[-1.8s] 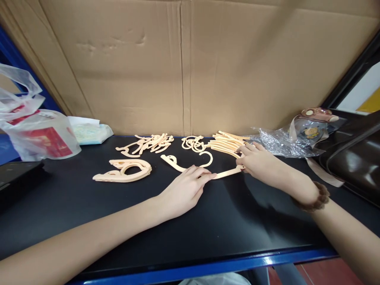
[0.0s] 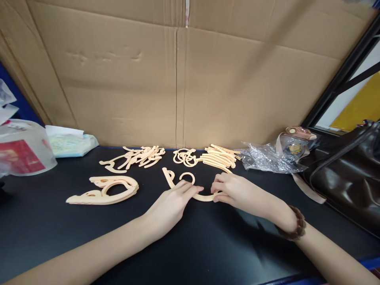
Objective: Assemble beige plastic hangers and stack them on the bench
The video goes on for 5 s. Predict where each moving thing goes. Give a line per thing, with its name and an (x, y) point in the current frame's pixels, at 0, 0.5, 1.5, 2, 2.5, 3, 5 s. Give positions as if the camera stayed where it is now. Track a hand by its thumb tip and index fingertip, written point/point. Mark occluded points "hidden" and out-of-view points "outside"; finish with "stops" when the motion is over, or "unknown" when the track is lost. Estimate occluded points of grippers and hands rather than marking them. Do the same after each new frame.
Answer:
beige folding hanger: (196, 195) (196, 197) (192, 208) (190, 205) (189, 208) (162, 182) (119, 185)
left hand: (186, 196)/(203, 191) (171, 179)/(185, 174) (192, 221)/(199, 188) (195, 219)/(198, 190) (193, 220)/(195, 195) (172, 193)/(173, 172) (122, 192)/(131, 176)
right hand: (214, 196)/(215, 198) (218, 182)/(219, 187) (205, 213)/(196, 184) (204, 208)/(197, 191) stops

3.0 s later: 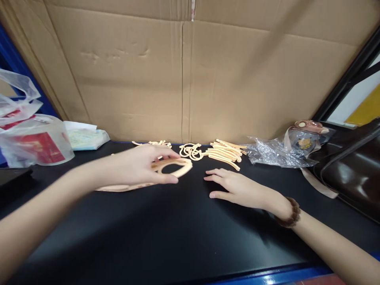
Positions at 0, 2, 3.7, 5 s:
beige folding hanger: (170, 166) (129, 173) (128, 173) (121, 175)
left hand: (179, 181)/(180, 163) (132, 181)/(140, 167) (125, 191)/(145, 160) (163, 146)/(164, 148)

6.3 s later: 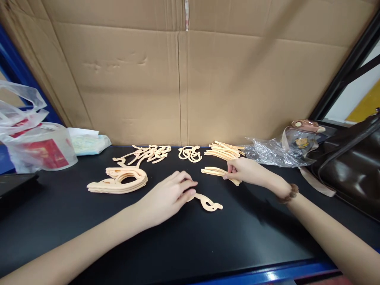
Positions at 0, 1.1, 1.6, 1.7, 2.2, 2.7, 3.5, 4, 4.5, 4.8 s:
beige curved hanger arm: (218, 173) (214, 178) (213, 178) (213, 179) (211, 178) (209, 177) (206, 183) (206, 183) (205, 181) (199, 182)
beige curved hanger arm: (220, 169) (217, 174) (217, 176) (217, 176) (215, 176) (213, 174) (210, 179) stops
beige hanger hook: hidden (187, 170) (195, 179) (196, 180) (198, 186) (193, 185) (198, 161) (215, 166) (215, 159) (214, 160)
left hand: (192, 188)/(198, 184) (184, 174)/(183, 176) (193, 183)/(193, 186) (193, 184)/(193, 187) (192, 180)/(200, 183) (185, 177)/(190, 176) (191, 170)/(194, 175) (197, 178)/(202, 178) (188, 178)/(189, 180) (182, 167)/(181, 178)
right hand: (224, 176)/(232, 176) (218, 182)/(230, 181) (216, 183)/(228, 182) (216, 183)/(228, 182) (215, 181)/(226, 181) (215, 180)/(226, 182) (208, 178)/(214, 180) (209, 171)/(205, 173) (214, 162)/(218, 170) (212, 164)/(217, 171)

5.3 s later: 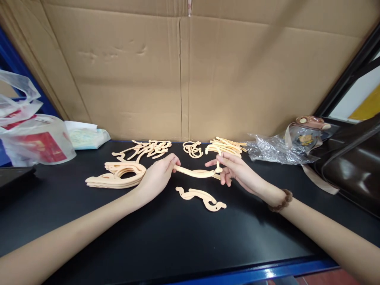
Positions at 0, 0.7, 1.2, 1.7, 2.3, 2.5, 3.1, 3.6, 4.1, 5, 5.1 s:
beige curved hanger arm: (195, 173) (195, 177) (196, 174) (190, 182) (187, 184) (188, 185) (186, 187) (185, 189) (180, 188) (176, 183) (172, 181)
beige hanger hook: (217, 154) (211, 160) (215, 154) (215, 154) (211, 159) (210, 159) (208, 163) (207, 165) (203, 170) (207, 159) (202, 155)
left hand: (175, 158)/(177, 167) (194, 170)/(188, 182) (194, 173)/(194, 177) (198, 185)/(196, 184) (199, 184)/(192, 186) (200, 186)/(194, 188) (204, 191)/(192, 189) (203, 191)/(195, 191) (207, 198)/(201, 194) (194, 182)/(200, 174) (192, 176)/(196, 170)
right hand: (217, 156)/(217, 164) (211, 164)/(209, 171) (215, 160)/(213, 167) (214, 160)/(212, 168) (210, 169)/(207, 170) (210, 170)/(207, 171) (207, 174)/(206, 175) (206, 177)/(207, 175) (203, 183)/(204, 180) (211, 164)/(210, 165) (213, 164)/(212, 161)

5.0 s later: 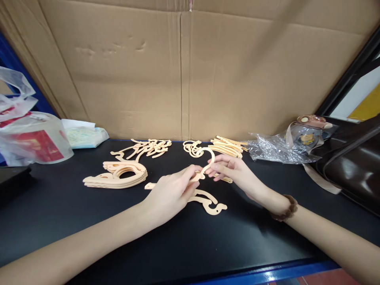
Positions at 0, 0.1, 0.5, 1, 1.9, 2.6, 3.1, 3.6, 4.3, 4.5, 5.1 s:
beige curved hanger arm: (177, 183) (173, 181) (168, 178) (168, 173) (176, 176) (176, 185) (176, 187) (173, 186) (172, 183) (172, 182) (190, 160)
beige curved hanger arm: (214, 174) (214, 174) (211, 170) (208, 166) (210, 172) (210, 178) (211, 180) (211, 180) (211, 178) (211, 179) (220, 155)
beige hanger hook: (209, 158) (203, 155) (195, 152) (189, 144) (199, 154) (202, 162) (204, 165) (206, 164) (196, 160) (195, 161) (205, 131)
left hand: (195, 182)/(201, 174) (193, 176)/(198, 169) (187, 171)/(190, 165) (185, 163)/(190, 160) (198, 169)/(202, 169) (202, 181)/(207, 184) (202, 184)/(207, 183) (202, 184)/(205, 187) (201, 184)/(201, 187) (199, 184)/(196, 190) (188, 167)/(192, 160)
right hand: (213, 163)/(211, 164) (214, 163)/(213, 160) (216, 169)/(216, 174) (213, 167)/(213, 173) (212, 172)/(209, 173) (214, 177)/(211, 177) (214, 179)/(211, 178) (214, 178)/(213, 178) (214, 175)/(213, 177) (213, 176)/(214, 178) (221, 156)/(224, 164)

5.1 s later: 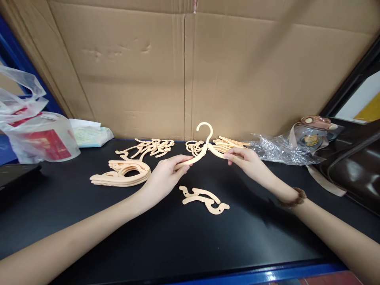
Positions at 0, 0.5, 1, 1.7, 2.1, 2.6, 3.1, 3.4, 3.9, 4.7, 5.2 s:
beige notched hanger end piece: (198, 191) (198, 191) (198, 191) (202, 179) (185, 175) (184, 186) (186, 186) (182, 184) (171, 192) (175, 180) (189, 180)
beige curved hanger arm: (192, 160) (204, 175) (206, 171) (216, 172) (215, 173) (214, 173) (214, 175) (212, 178) (212, 179) (210, 176) (209, 181)
beige hanger hook: (207, 131) (225, 139) (245, 148) (252, 155) (250, 156) (249, 158) (246, 160) (244, 163) (242, 163) (237, 164) (232, 164)
left hand: (190, 166)/(194, 160) (200, 176)/(208, 175) (190, 176)/(200, 167) (190, 168)/(193, 172) (179, 149)/(183, 160) (191, 157)/(180, 170) (196, 171)/(187, 168) (190, 168)/(186, 160) (197, 169)/(190, 187) (197, 169)/(179, 186) (203, 184)/(185, 187)
right hand: (223, 156)/(227, 164) (210, 175)/(206, 167) (214, 173)/(206, 170) (219, 174)/(217, 176) (220, 176)/(216, 177) (217, 176)/(214, 177) (213, 178)/(212, 178) (211, 180)/(212, 181) (211, 180)/(212, 182) (210, 178)/(211, 178) (207, 186)/(209, 185)

